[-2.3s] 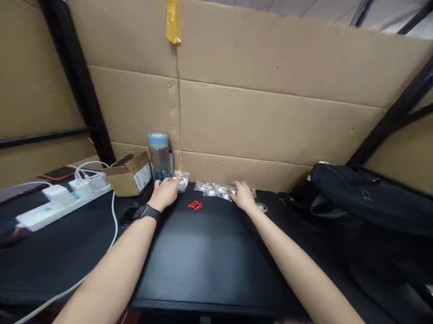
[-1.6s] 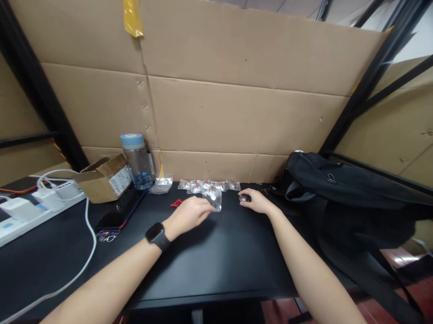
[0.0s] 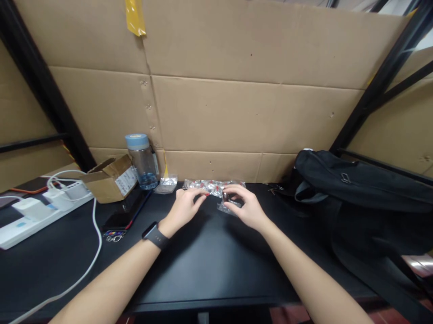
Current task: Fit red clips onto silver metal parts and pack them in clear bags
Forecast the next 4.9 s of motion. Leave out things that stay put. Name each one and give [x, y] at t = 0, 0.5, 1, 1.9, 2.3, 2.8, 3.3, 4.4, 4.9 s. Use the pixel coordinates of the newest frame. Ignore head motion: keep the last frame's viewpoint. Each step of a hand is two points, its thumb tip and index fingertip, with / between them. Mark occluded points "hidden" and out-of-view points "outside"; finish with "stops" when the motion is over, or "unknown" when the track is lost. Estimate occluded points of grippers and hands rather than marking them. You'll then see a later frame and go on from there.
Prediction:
round silver metal disc: [224, 195] [216, 201] [215, 202] [218, 220] [221, 229] stops
round silver metal disc: hidden hidden hidden hidden hidden [249, 200] [246, 197] [215, 201] [215, 202]
small red clip: [207, 194] [213, 201] [215, 207] [218, 218] [221, 226] stops
small red clip: hidden hidden hidden hidden hidden hidden [199, 197] [213, 201] [213, 202]
left hand: [206, 196]/[209, 195] [215, 202]/[216, 204] [211, 203]/[212, 205] [219, 228]/[223, 216] [189, 199]/[193, 197] [191, 204]/[189, 205] [201, 199]/[199, 199] [213, 203]/[215, 205] [214, 204]/[214, 205]
right hand: [227, 203]/[224, 193] [217, 212]/[218, 197] [218, 212]/[218, 205] [223, 218]/[223, 220] [234, 202]/[232, 203] [249, 203]/[245, 200] [247, 199]/[244, 195] [217, 212]/[220, 206] [217, 215]/[220, 204]

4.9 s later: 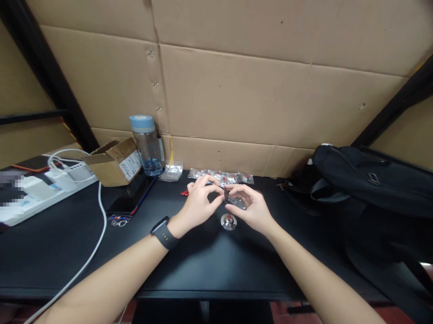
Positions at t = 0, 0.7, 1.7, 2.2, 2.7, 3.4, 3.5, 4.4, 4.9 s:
round silver metal disc: [229, 221] [229, 221] [229, 221] [227, 219] [233, 193] [230, 194] [230, 194] [231, 193] [236, 192]
round silver metal disc: [225, 194] [227, 195] [214, 210] [215, 213] [224, 190] [227, 194] [228, 194] [229, 193] [234, 193]
small red clip: [229, 219] [229, 219] [230, 217] [232, 205] [235, 193] [232, 194] [232, 194] [238, 191] [241, 190]
small red clip: [223, 194] [225, 196] [217, 206] [214, 208] [221, 190] [224, 193] [224, 193] [226, 194] hidden
left hand: [224, 196]/[224, 197] [225, 196]/[225, 197] [217, 207]/[216, 209] [213, 206]/[211, 211] [220, 189]/[220, 190] [225, 195]/[226, 194] [225, 194]/[226, 194] [227, 196]/[227, 195] [228, 212]/[235, 204]
right hand: [228, 208]/[231, 197] [230, 204]/[231, 198] [229, 211]/[227, 207] [232, 217]/[230, 223] [238, 195]/[236, 196] [234, 197]/[233, 196] [233, 197]/[233, 192] [234, 196]/[232, 186] [240, 194]/[241, 188]

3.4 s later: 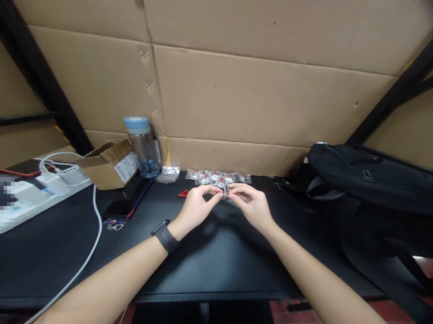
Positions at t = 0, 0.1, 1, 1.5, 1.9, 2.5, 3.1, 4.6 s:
small clear plastic bag: [232, 197] [232, 197] [232, 197] [232, 197] [227, 198] [229, 201] [227, 200] [227, 206]
round silver metal disc: [227, 194] [227, 194] [228, 193] [234, 192] [239, 207] [242, 213] [240, 207] [226, 201]
round silver metal disc: [224, 194] [225, 194] [226, 193] [231, 193] [237, 207] [240, 214] [239, 208] [225, 202]
small red clip: [229, 194] [229, 194] [235, 191] [239, 190] [243, 204] hidden hidden hidden
left hand: [222, 195]/[223, 194] [222, 194]/[223, 194] [224, 196]/[224, 195] [226, 212]/[232, 204] [225, 223]/[233, 214] [224, 226]/[234, 215] [224, 226]/[234, 218] [223, 203]/[225, 199]
right hand: [231, 197]/[230, 196] [230, 197]/[230, 192] [231, 196]/[229, 186] [237, 194]/[239, 188] [239, 211]/[235, 206] [246, 222]/[238, 215] [237, 217]/[237, 209] [233, 204]/[232, 205]

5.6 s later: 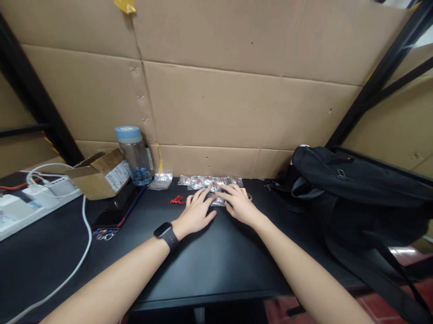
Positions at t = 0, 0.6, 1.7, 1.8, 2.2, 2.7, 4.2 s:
small clear plastic bag: [218, 201] [218, 206] [228, 189] stops
round silver metal disc: hidden hidden [245, 195] [246, 196] [233, 190] [212, 197] [214, 203]
left hand: [215, 211]/[218, 198] [212, 205]/[215, 201] [195, 202]/[194, 205] [197, 200]/[196, 203] [205, 197]/[206, 198] [214, 200]/[214, 200] [211, 202]/[209, 208]
right hand: [228, 204]/[215, 193] [222, 207]/[218, 197] [245, 201]/[240, 192] [246, 201]/[241, 193] [233, 195]/[231, 185] [214, 207]/[214, 193] [216, 204]/[215, 208]

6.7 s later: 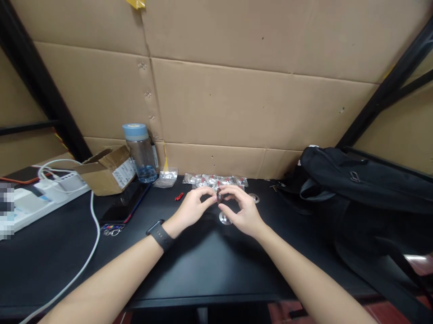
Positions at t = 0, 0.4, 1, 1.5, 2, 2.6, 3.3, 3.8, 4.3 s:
round silver metal disc: [225, 218] [225, 218] [225, 218] [225, 218] [225, 212] [220, 199] [214, 210] [214, 210] [226, 209]
round silver metal disc: [219, 195] [218, 196] [220, 202] [214, 217] [213, 212] [218, 199] [212, 212] [213, 211] [225, 210]
small red clip: [226, 217] [226, 217] [226, 217] hidden hidden [223, 199] [216, 209] [217, 209] hidden
small red clip: [216, 198] [216, 196] [216, 204] [216, 211] [211, 208] [215, 199] hidden hidden hidden
left hand: [218, 198]/[219, 199] [217, 197]/[218, 200] [216, 197]/[216, 199] [216, 213]/[215, 215] [211, 207]/[209, 212] [217, 199]/[218, 201] [189, 192]/[192, 190] [164, 183]/[166, 181] [165, 178]/[167, 180]
right hand: [222, 206]/[219, 194] [219, 208]/[221, 197] [224, 204]/[223, 208] [224, 214]/[221, 211] [230, 210]/[226, 213] [226, 199]/[224, 199] [215, 215]/[211, 212] [215, 218]/[209, 208] [226, 213]/[215, 206]

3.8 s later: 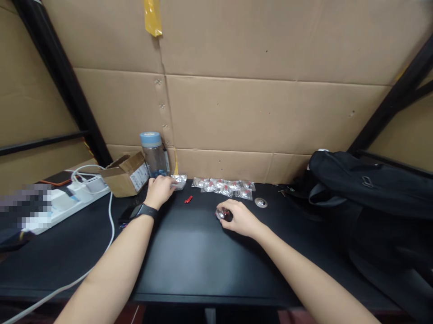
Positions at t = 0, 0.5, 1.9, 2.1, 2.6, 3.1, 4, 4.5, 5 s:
small clear plastic bag: [179, 182] [179, 181] [230, 211] [230, 212] [229, 209] [230, 215] [226, 209] [225, 208] [221, 203]
round silver metal disc: [222, 213] [233, 212] [247, 220] [247, 222] [237, 219] [229, 211] [227, 209] [225, 208] [222, 203]
round silver metal disc: [221, 214] [232, 213] [246, 221] [245, 223] [236, 220] [228, 212] [226, 210] [225, 209] [221, 204]
small red clip: [225, 212] hidden [249, 218] [246, 219] [238, 215] hidden hidden hidden [224, 203]
left hand: [175, 187]/[176, 185] [176, 182]/[178, 184] [230, 238]/[241, 231] [230, 238]/[241, 231] [230, 240]/[242, 231] [220, 234]/[231, 236] [219, 206]/[215, 214] [225, 214]/[225, 207] [214, 204]/[215, 201]
right hand: [223, 221]/[217, 211] [234, 216]/[223, 210] [249, 228]/[246, 225] [248, 229]/[247, 226] [242, 222]/[242, 218] [234, 212]/[235, 207] [235, 206]/[238, 212] [233, 211]/[225, 207] [237, 207]/[233, 202]

